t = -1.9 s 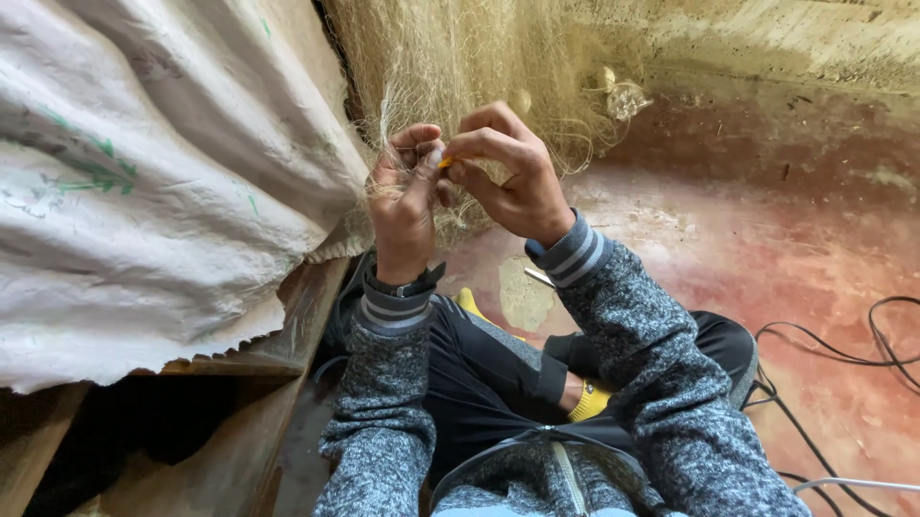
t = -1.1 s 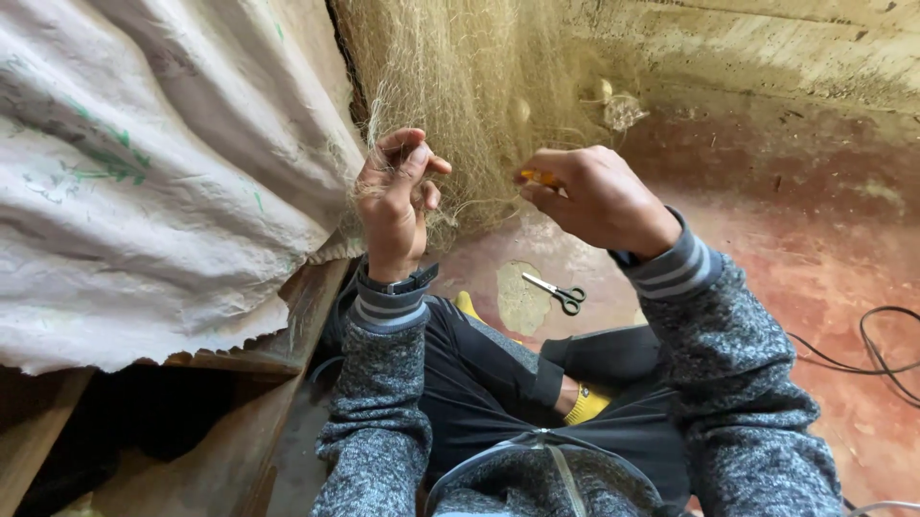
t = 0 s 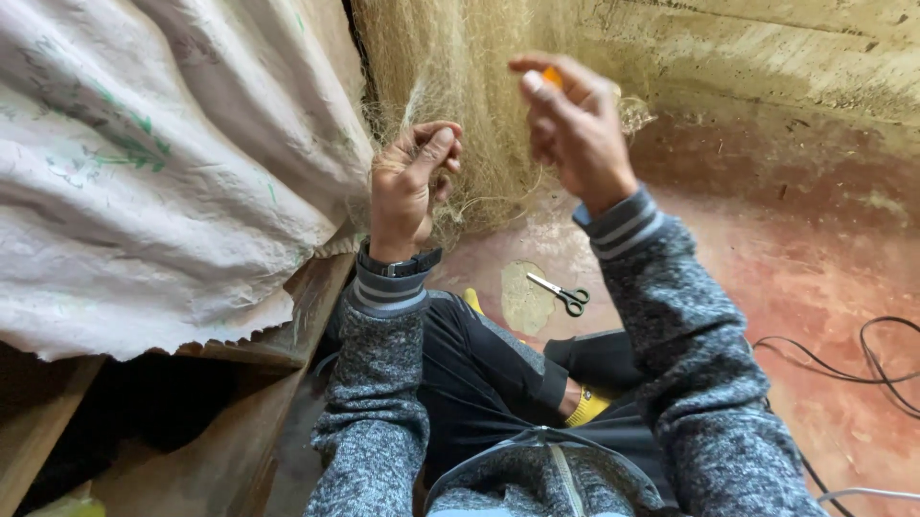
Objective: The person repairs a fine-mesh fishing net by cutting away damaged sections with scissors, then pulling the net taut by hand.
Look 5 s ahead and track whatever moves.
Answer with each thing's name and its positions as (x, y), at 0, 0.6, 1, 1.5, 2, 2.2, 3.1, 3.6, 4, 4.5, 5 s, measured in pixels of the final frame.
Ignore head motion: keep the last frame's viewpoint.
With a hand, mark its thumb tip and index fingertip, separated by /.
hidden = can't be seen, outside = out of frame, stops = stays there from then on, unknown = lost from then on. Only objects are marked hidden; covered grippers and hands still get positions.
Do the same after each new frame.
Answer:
orange netting needle: (552, 79) (530, 144) (573, 136) (596, 112) (471, 114) (462, 108) (469, 74) (432, 314) (459, 262) (482, 109) (484, 125)
fine-mesh fishing net: (471, 89) (463, 91) (513, 59) (532, 73) (477, 58) (468, 54) (482, 48) (499, 75) (500, 80) (492, 71) (492, 69)
left hand: (448, 135)/(453, 132) (380, 126)/(391, 143) (441, 154)/(434, 167) (468, 137)/(474, 154) (450, 148)/(452, 162) (454, 149)/(451, 159) (467, 161)/(464, 165) (442, 164)/(452, 174) (460, 167)/(461, 172) (455, 174)/(458, 175) (452, 171)/(455, 173)
right hand: (528, 84)/(514, 68) (505, 139)/(505, 145) (546, 133)/(546, 140) (593, 110)/(586, 105) (488, 122)/(474, 93) (478, 113)/(470, 87) (486, 86)/(476, 59) (440, 294)/(424, 303) (493, 251)/(454, 252) (499, 106)/(482, 101) (492, 122)/(481, 119)

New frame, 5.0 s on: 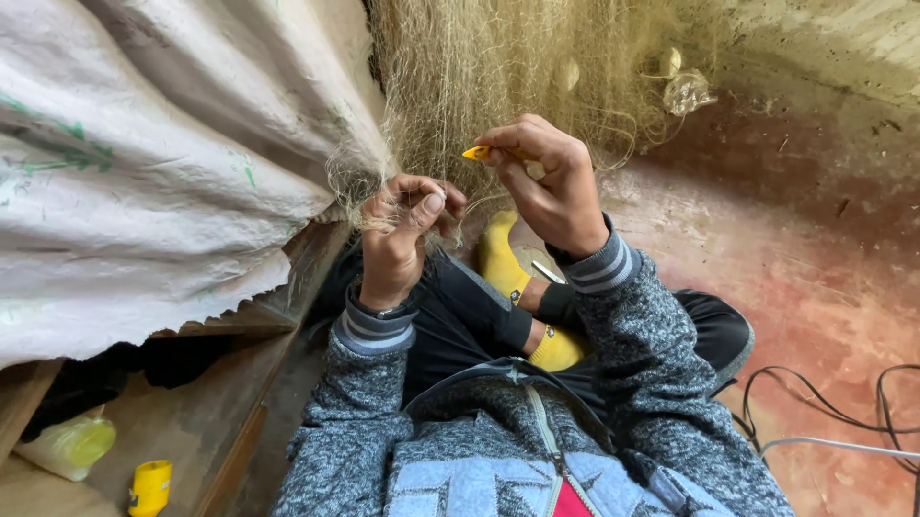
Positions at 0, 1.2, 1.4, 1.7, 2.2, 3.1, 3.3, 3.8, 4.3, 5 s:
orange netting needle: (479, 152) (555, 208) (530, 250) (551, 290) (490, 323) outside (507, 9) (547, 66) (483, 129) (504, 133)
fine-mesh fishing net: (500, 79) (489, 86) (488, 87) (489, 86) (489, 85) (451, 85) (447, 84) (467, 79) (475, 65) (486, 69)
left hand: (438, 196)/(443, 197) (411, 188)/(418, 195) (410, 189)/(412, 194) (414, 193)/(413, 196) (425, 201)/(421, 202) (429, 199)/(431, 202) (417, 194)/(417, 192) (429, 166)/(435, 164) (428, 168)/(431, 165) (434, 174)/(438, 171)
right hand: (489, 151)/(476, 145) (539, 221)/(540, 196) (501, 254)/(497, 240) (511, 296)/(506, 289) (480, 325)/(464, 324) outside (469, 22)/outside (511, 83)/(494, 63) (455, 140)/(455, 142) (478, 146)/(473, 146)

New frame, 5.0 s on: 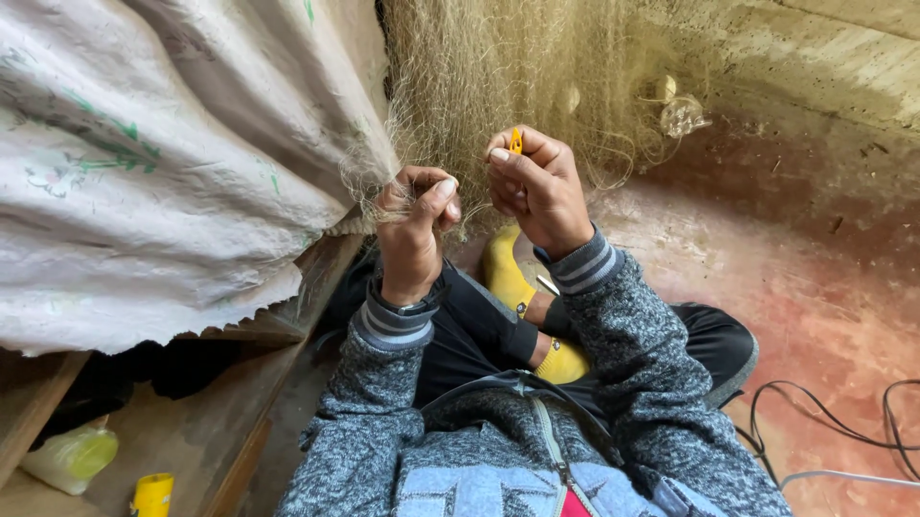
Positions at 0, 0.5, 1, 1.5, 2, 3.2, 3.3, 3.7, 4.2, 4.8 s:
orange netting needle: (516, 144) (517, 149) (521, 155) (525, 212) (434, 176) (452, 149) (424, 155) (521, 149) (557, 157) (563, 208)
fine-mesh fishing net: (500, 86) (501, 87) (508, 88) (507, 90) (464, 45) (486, 72) (490, 68) (480, 89) (486, 87) (496, 99)
left hand: (450, 182)/(454, 179) (445, 178)/(453, 166) (443, 182)/(451, 167) (464, 175)/(446, 168) (398, 147)/(412, 175) (411, 150)/(401, 205) (412, 151)/(417, 197) (423, 148)/(435, 166) (408, 154)/(420, 158) (408, 154)/(423, 157)
right hand: (492, 155)/(487, 156) (494, 159)/(489, 159) (496, 164)/(491, 164) (525, 218)/(514, 223) (461, 163)/(441, 182) (439, 152)/(431, 124) (434, 153)/(421, 139) (553, 152)/(552, 136) (532, 161)/(528, 147) (539, 213)/(524, 209)

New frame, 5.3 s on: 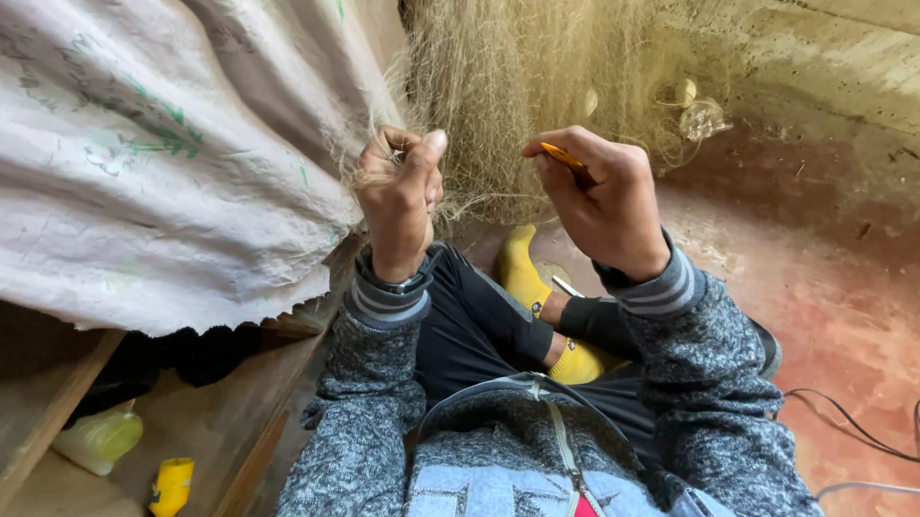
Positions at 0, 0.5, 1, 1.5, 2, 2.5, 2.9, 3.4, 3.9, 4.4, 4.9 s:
orange netting needle: (563, 157) (570, 150) (575, 149) (575, 154) (479, 141) (475, 137) (478, 135) (482, 141) (480, 142) (480, 146) (518, 131)
fine-mesh fishing net: (517, 86) (521, 79) (509, 84) (506, 87) (500, 75) (489, 69) (492, 69) (494, 70) (495, 70) (498, 74) (505, 71)
left hand: (432, 137)/(435, 138) (420, 138)/(430, 136) (399, 144)/(412, 140) (402, 151)/(415, 149) (409, 159)/(422, 152) (412, 152)/(424, 145) (415, 147)/(430, 141) (417, 152)/(429, 144) (419, 152)/(431, 145) (441, 157)/(447, 145) (439, 149)/(450, 146)
right hand: (542, 162)/(526, 155) (551, 154)/(534, 149) (553, 152)/(537, 148) (551, 160)/(536, 149) (486, 144)/(466, 133) (457, 136)/(448, 131) (461, 133)/(453, 129) (464, 141)/(455, 134) (463, 141)/(452, 136) (463, 145)/(455, 138) (459, 139)/(454, 126)

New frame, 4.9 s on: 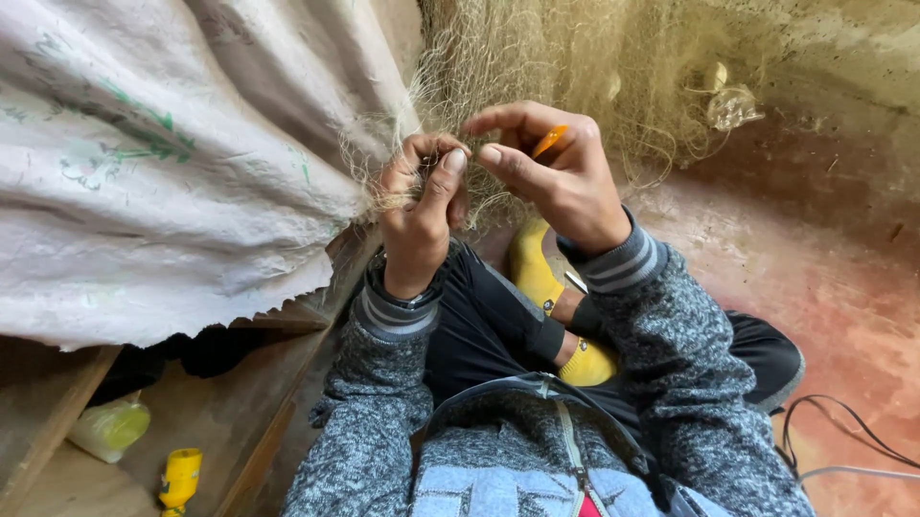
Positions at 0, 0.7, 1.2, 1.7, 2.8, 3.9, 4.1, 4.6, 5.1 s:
orange netting needle: (548, 141) (580, 104) (590, 96) (602, 99) (544, 103) (834, 184) (905, 203) (523, 73) (503, 41)
fine-mesh fishing net: (535, 69) (549, 39) (565, 21) (585, 22) (579, 32) (563, 42) (562, 44) (539, 10) (472, 37)
left hand: (456, 156)/(468, 152) (469, 115)/(476, 112) (513, 90)/(493, 87) (531, 89)/(507, 90) (522, 102)/(499, 107) (509, 114)/(491, 116) (509, 115)/(491, 115) (496, 114)/(478, 113) (485, 113)/(471, 113)
right hand: (481, 149)/(475, 132) (520, 102)/(517, 106) (532, 89)/(529, 91) (547, 83)/(540, 80) (555, 97)/(545, 100) (841, 223)/(822, 174) (900, 250)/(918, 205) (572, 55)/(542, 57) (501, 44)/(511, 53)

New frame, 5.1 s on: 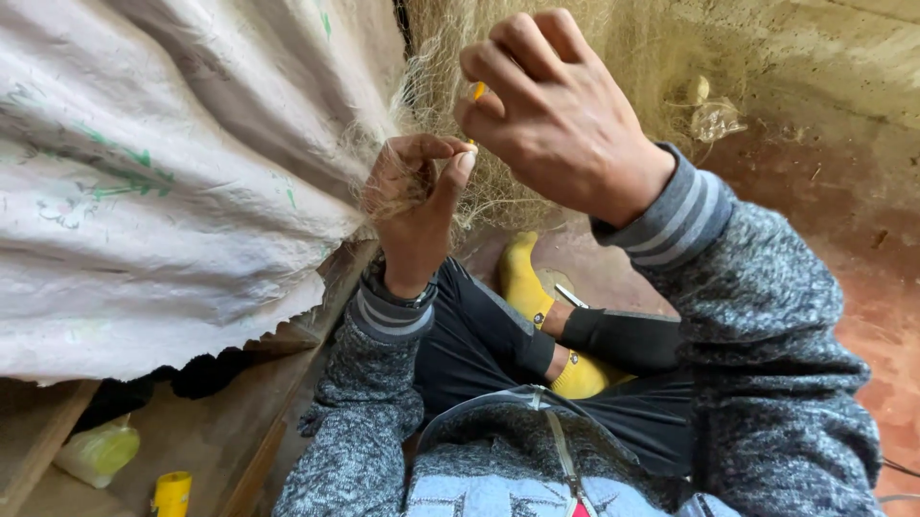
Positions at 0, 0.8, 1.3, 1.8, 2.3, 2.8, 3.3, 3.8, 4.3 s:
orange netting needle: (477, 92) (469, 71) (458, 92) (451, 111) (460, 137) (469, 161) (446, 106) (599, 203) (755, 223)
fine-mesh fishing net: (448, 86) (430, 99) (423, 103) (416, 113) (487, 214) (496, 213) (548, 64) (534, 95) (538, 106)
left hand: (464, 156)/(451, 156) (458, 161)/(443, 158) (454, 168)/(438, 165) (449, 171)/(447, 169) (450, 169)/(454, 162) (448, 162)/(435, 149) (446, 166)/(424, 160) (455, 175)/(454, 151) (436, 175)/(442, 178)
right hand: (476, 94)/(486, 103) (475, 84)/(482, 96) (455, 98)/(477, 114) (463, 116)/(486, 146) (462, 132)/(480, 147) (451, 126)/(448, 118) (443, 154)/(469, 122) (618, 210)/(613, 192) (785, 210)/(780, 196)

